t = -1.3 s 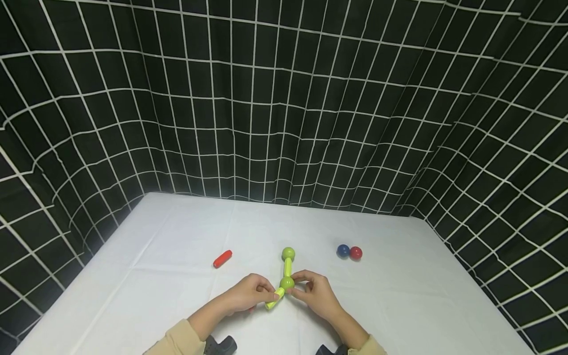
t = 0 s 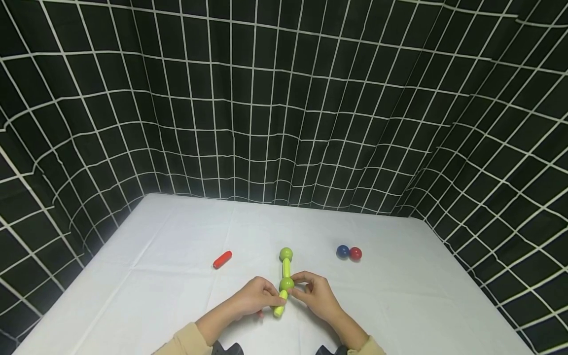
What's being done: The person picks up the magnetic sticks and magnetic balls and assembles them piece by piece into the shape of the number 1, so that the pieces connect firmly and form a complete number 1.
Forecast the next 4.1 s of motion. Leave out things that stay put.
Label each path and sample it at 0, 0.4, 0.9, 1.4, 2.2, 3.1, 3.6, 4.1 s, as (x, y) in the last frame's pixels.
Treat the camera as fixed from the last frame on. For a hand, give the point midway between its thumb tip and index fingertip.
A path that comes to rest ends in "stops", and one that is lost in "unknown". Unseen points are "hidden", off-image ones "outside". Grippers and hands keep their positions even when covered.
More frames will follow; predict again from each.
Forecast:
right hand: (293, 286) (294, 286) (295, 286) (295, 286) (295, 286) (336, 257) (352, 249) (358, 249)

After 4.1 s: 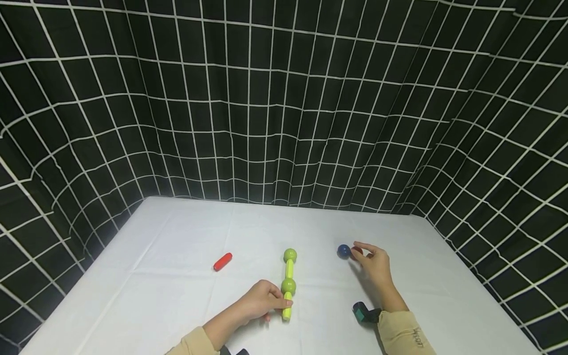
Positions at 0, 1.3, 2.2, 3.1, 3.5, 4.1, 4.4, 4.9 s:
yellow-green magnetic stick: (288, 307) (287, 308) (287, 307) (287, 305) (287, 302) (288, 296) stops
red magnetic ball: (357, 252) (360, 256) (359, 261) (338, 279) (326, 285) (322, 288) (321, 289) (312, 295)
left hand: (295, 305) (295, 306) (295, 305) (295, 304) (296, 302) (297, 296) stops
right hand: (359, 248) (365, 253) (364, 261) (342, 277) (330, 284) (325, 287) (324, 288) (316, 295)

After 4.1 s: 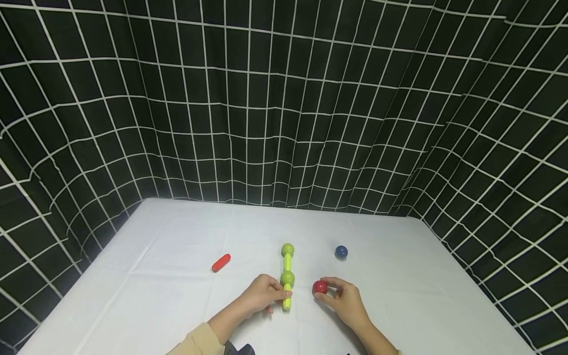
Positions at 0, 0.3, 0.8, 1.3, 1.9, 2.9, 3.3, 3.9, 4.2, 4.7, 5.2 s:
red magnetic ball: (319, 288) (319, 289) (310, 295) (307, 299) (298, 309) (288, 313) stops
left hand: (295, 296) (295, 293) (295, 293) (295, 293) (295, 294) (295, 293) (294, 293) (295, 293) (289, 287) (264, 263) (236, 253)
right hand: (323, 288) (322, 289) (314, 295) (311, 300) (301, 309) (292, 315) stops

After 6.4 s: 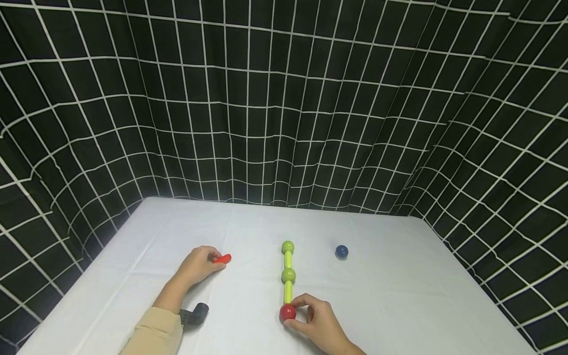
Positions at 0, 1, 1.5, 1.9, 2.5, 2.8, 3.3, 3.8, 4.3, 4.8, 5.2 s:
green magnetic ball: (288, 248) (287, 246) (287, 244) (287, 242) (286, 239) (286, 236) (285, 234) stops
green magnetic ball: (288, 276) (288, 274) (287, 271) (288, 269) (287, 264) (286, 262) (285, 259) stops
yellow-green magnetic stick: (288, 260) (288, 258) (287, 256) (287, 254) (287, 251) (286, 248) (285, 245) stops
yellow-green magnetic stick: (288, 293) (288, 291) (288, 287) (287, 285) (287, 279) (286, 276) (284, 271) stops
red magnetic ball: (288, 313) (288, 311) (287, 307) (287, 304) (286, 298) (285, 293) (283, 289) (283, 284) stops
red magnetic stick: (222, 259) (227, 256) (237, 261) (243, 267) (250, 272) (255, 278) (258, 283) (263, 290) (266, 291) (267, 293) (268, 295)
left hand: (227, 263) (232, 260) (244, 263) (250, 267) (257, 272) (262, 279) (266, 285) (272, 290) (274, 292) stops
right hand: (291, 316) (293, 312) (292, 309) (292, 306) (291, 300) (289, 296) (288, 291) (287, 286) stops

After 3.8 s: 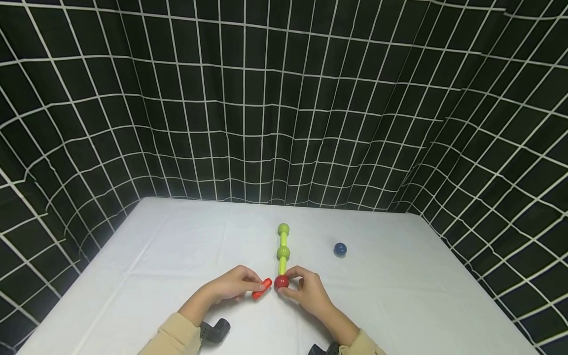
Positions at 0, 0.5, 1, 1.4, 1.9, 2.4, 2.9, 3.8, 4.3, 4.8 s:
red magnetic stick: (262, 289) (264, 290) (265, 292) (267, 294) (275, 300) (280, 302) stops
left hand: (270, 289) (273, 291) (272, 291) (274, 294) (282, 302) (286, 303) stops
right hand: (286, 285) (286, 284) (286, 283) (286, 283) (286, 283) (287, 284) (287, 283) (289, 280) (305, 267) (322, 256)

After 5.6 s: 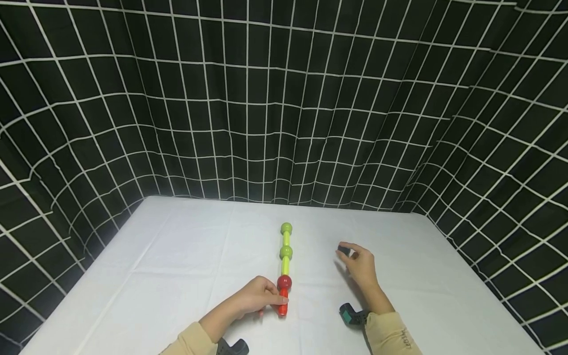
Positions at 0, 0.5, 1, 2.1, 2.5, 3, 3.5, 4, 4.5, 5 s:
blue magnetic ball: (343, 250) (344, 249) (343, 249) (341, 248) (340, 251) (338, 255) (334, 259) (328, 264) (321, 273) (313, 283)
right hand: (344, 249) (349, 247) (349, 246) (347, 248) (346, 250) (343, 254) (338, 259) (333, 264) (325, 272) (317, 283)

